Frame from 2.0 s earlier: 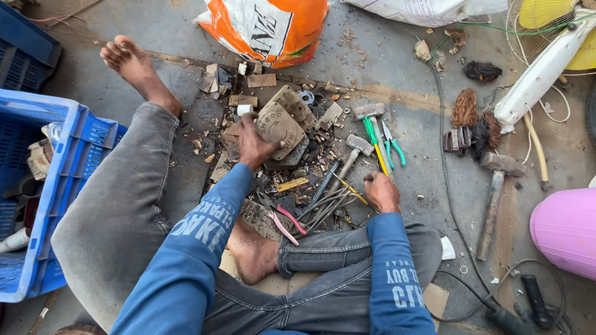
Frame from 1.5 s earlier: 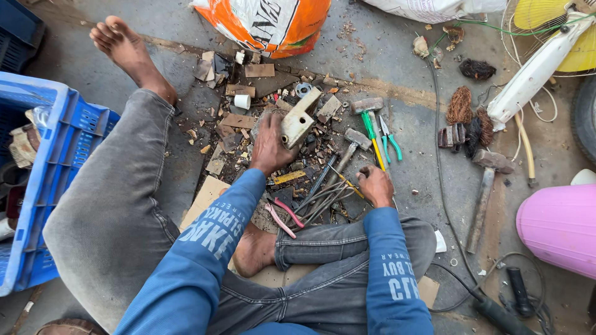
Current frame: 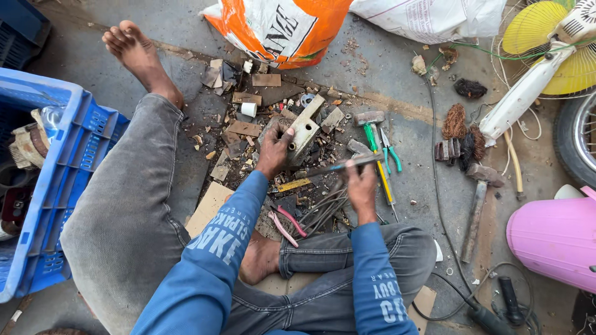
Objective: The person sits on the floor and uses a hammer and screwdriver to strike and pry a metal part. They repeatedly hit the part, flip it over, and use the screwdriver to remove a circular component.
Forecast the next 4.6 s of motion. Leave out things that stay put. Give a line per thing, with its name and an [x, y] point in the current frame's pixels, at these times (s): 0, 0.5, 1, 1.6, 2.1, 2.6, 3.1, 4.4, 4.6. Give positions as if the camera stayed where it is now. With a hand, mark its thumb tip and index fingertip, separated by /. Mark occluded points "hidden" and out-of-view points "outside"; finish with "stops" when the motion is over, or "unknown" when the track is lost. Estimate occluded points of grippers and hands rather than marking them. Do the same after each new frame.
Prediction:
dark steel chisel: [340, 166] [383, 120] [340, 127] [352, 116] [348, 112] [364, 106] [345, 117] [357, 114] [385, 111]
left hand: [295, 126]/[291, 135] [298, 128]/[292, 135] [296, 131]/[290, 137] [299, 127]/[291, 132] [300, 125]/[281, 113] [297, 134]/[292, 139] [302, 130]/[298, 135] [296, 126]/[293, 119] [292, 131]/[288, 130]
right hand: [348, 160]/[351, 159] [364, 120]/[388, 113] [333, 132]/[344, 120] [341, 111]/[351, 98] [340, 118]/[344, 107] [336, 109]/[337, 112] [326, 113]/[331, 110] [336, 120]/[341, 115] [369, 130]/[372, 126]

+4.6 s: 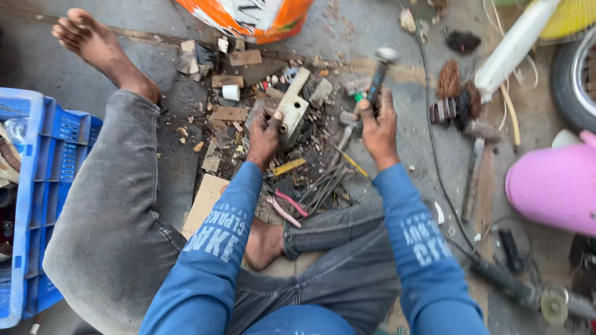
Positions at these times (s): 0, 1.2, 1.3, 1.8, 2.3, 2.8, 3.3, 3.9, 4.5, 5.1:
dark steel chisel: [376, 82] [422, 138] stops
small hammer: [343, 140] [343, 140] [343, 140] [343, 140] [343, 138] [350, 132] [335, 131] [325, 138] [335, 136] [336, 116]
bundle of grey cable: [323, 188] [327, 194] [337, 193] [380, 171] [389, 156] stops
right hand: [360, 102]/[364, 97] [328, 152]/[343, 150] [333, 150]/[350, 143] [379, 130]/[394, 130] [329, 153]/[340, 153] [345, 154]/[351, 139] [341, 161]/[344, 133] [335, 161]/[334, 145] [339, 154]/[338, 134] [340, 155]/[344, 130]

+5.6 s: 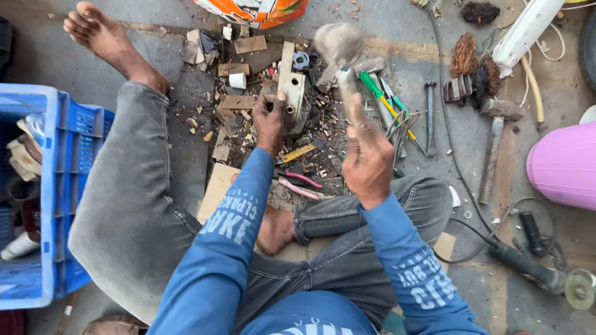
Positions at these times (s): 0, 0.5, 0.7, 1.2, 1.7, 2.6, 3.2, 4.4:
cream metal housing: [292, 89] [289, 89] [287, 87] [285, 85] [285, 88] [290, 102] [271, 109] [274, 104]
small hammer: [349, 91] [336, 93] [336, 110] [342, 109] [348, 149] stops
yellow screwdriver with green handle: [389, 109] [389, 109] [389, 109] [389, 109] [389, 109] [453, 78] [322, 175] [333, 159]
left hand: [284, 90]/[282, 101] [283, 88]/[278, 100] [279, 87]/[275, 98] [275, 84]/[270, 88] [283, 81]/[251, 79] [310, 47]/[273, 34] [243, 88]/[238, 77] [267, 90]/[242, 73]
right hand: [353, 137]/[354, 110] [345, 139]/[342, 104] [343, 137]/[339, 105] [352, 141]/[352, 119] [351, 138]/[352, 136] [470, 128]/[470, 98] [343, 223]/[342, 203] [366, 216]/[360, 190]

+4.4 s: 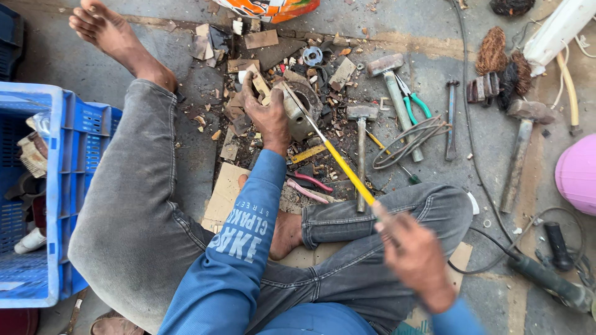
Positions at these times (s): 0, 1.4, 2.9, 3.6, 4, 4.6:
cream metal housing: [284, 104] [285, 99] [286, 97] [266, 107] [274, 108] [280, 110]
square cover plate with round recess: [297, 100] [300, 89] [321, 64] stops
yellow screwdriver with green handle: [345, 167] [340, 177] [358, 149] [385, 117] [379, 123] [381, 161]
left hand: [277, 89]/[251, 72] [287, 91]/[255, 75] [287, 100]/[259, 70] [224, 97]/[229, 78] [228, 93]/[232, 92] [235, 84]/[235, 100]
right hand: [378, 228]/[372, 200] [352, 249]/[354, 211] [376, 205]/[378, 180] [383, 154]/[394, 144] [376, 152]/[391, 149] [327, 63]/[343, 60]

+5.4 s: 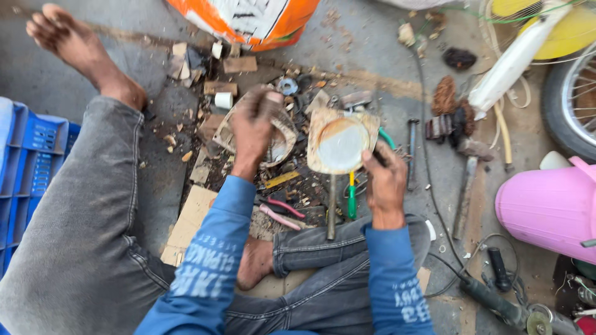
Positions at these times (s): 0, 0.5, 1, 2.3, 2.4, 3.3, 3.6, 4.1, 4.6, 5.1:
square cover plate with round recess: [342, 141] [379, 174] [344, 164] [315, 153] [318, 153] [375, 194] [518, 325] outside hidden hidden
left hand: [275, 101]/[273, 92] [351, 145]/[358, 128] [319, 140]/[317, 130] [289, 116]/[293, 130] [292, 121]/[292, 138] [289, 155]/[295, 150] [324, 263]/[324, 258] unknown
right hand: [364, 153]/[365, 136] [389, 182]/[395, 159] [359, 174]/[367, 160] [339, 176]/[340, 164] [347, 171]/[340, 177] [389, 211]/[384, 199] outside outside outside [482, 320]/[490, 323]

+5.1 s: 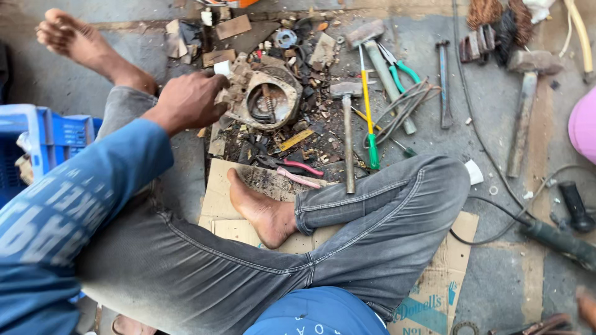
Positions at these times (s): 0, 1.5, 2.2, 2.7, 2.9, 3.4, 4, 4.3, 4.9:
cream metal housing: [261, 95] [266, 90] [266, 92] [264, 89] [262, 91] [264, 93] [265, 90] [268, 98] [281, 86]
left hand: [225, 107]/[222, 89] [233, 90]/[221, 87] [235, 87]/[220, 78] [231, 90]/[219, 86] [232, 92]/[221, 94] [235, 99]/[221, 103] [261, 104]/[217, 107] [263, 114]/[212, 97] [280, 106]/[229, 71]
right hand: [547, 266]/[559, 268] [339, 137]/[356, 136] [340, 137]/[356, 139] [340, 137]/[356, 137] [340, 137]/[357, 137] [340, 137]/[356, 136] [341, 138]/[357, 137] [340, 138]/[357, 136] [340, 130]/[359, 118]

